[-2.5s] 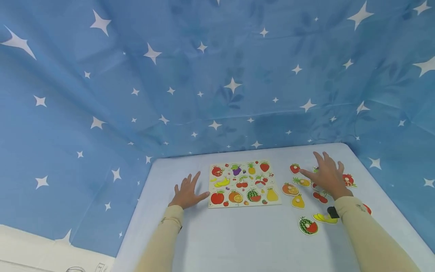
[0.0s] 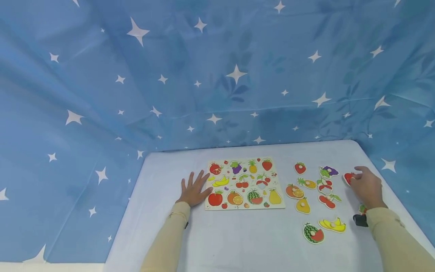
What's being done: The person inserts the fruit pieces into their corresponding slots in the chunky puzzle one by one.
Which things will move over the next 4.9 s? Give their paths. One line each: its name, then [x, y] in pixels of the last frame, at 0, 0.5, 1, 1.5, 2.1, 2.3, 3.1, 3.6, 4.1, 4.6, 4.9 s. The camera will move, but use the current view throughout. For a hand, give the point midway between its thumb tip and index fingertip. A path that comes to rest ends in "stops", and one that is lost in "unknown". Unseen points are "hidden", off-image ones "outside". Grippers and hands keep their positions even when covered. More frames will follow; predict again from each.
red pomegranate puzzle piece: [350, 179] [314, 164] [270, 157] [226, 162] [212, 167] stops
right hand: [361, 176] [320, 160] [274, 152] [231, 161] [218, 168] [217, 167] [246, 153] [288, 153] [322, 161] [335, 168] [334, 169]

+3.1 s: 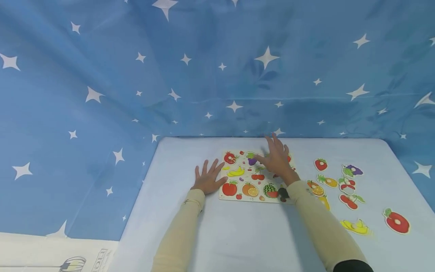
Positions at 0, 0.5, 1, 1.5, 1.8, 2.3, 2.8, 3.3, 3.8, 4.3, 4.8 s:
purple grape puzzle piece: [353, 171] [353, 171] [353, 171] [353, 171] [354, 170] [351, 170] [349, 169] [341, 165] [320, 161] [297, 156] [279, 152]
right hand: [264, 146] [310, 149] [346, 160] [359, 168] [357, 168] [358, 167] [360, 165] [350, 162] [329, 157] [304, 151] [285, 148]

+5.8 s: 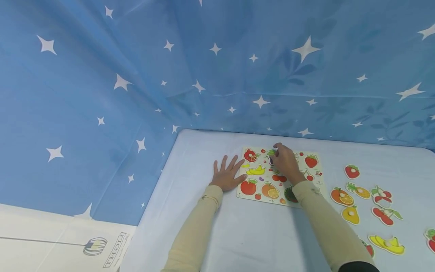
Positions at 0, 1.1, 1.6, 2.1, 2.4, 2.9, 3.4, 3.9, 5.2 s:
pineapple puzzle piece: [360, 191] [360, 191] [360, 191] [360, 191] [360, 191] [360, 191] [355, 186] [343, 179] [296, 158]
right hand: [276, 151] [287, 150] [320, 153] [355, 165] [366, 174] [365, 184] [363, 182] [348, 173] [301, 151]

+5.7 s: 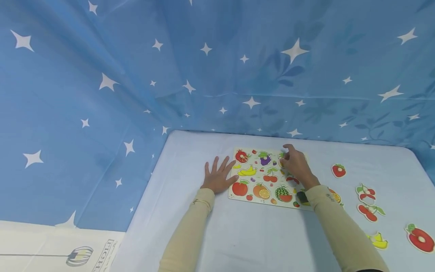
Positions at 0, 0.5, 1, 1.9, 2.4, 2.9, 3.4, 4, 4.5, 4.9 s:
strawberry puzzle piece: [338, 171] [338, 171] [338, 171] [338, 171] [340, 169] [338, 169] [337, 167] [321, 162] [305, 159] [300, 160]
right hand: [286, 152] [285, 151] [314, 153] [345, 162] [345, 163] [346, 163] [344, 160] [327, 154] [311, 151] [305, 152]

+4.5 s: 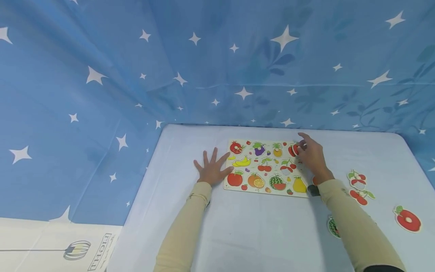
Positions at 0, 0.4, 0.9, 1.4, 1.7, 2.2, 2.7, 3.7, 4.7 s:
yellow banana puzzle piece: [363, 223] [363, 223] [363, 223] [363, 223] [363, 223] [363, 223] [363, 223] [366, 228] [368, 231]
right hand: [303, 141] [298, 142] [296, 144] [302, 138] [316, 142] [344, 157] [360, 172] [369, 214] [372, 218]

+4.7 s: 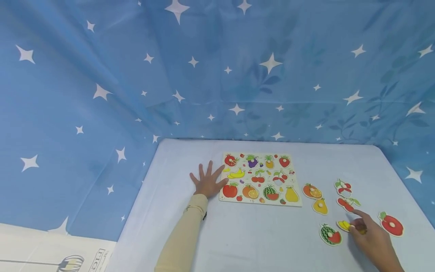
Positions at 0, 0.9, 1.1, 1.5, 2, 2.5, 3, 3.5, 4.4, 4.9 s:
yellow banana puzzle piece: [347, 227] [317, 198] [307, 192] [289, 179] [267, 174] [246, 170] [233, 172] [229, 173] [233, 173] [233, 173]
right hand: [357, 222] [324, 194] [313, 187] [296, 174] [272, 167] [250, 162] [237, 165] [235, 168] [244, 162] [274, 163]

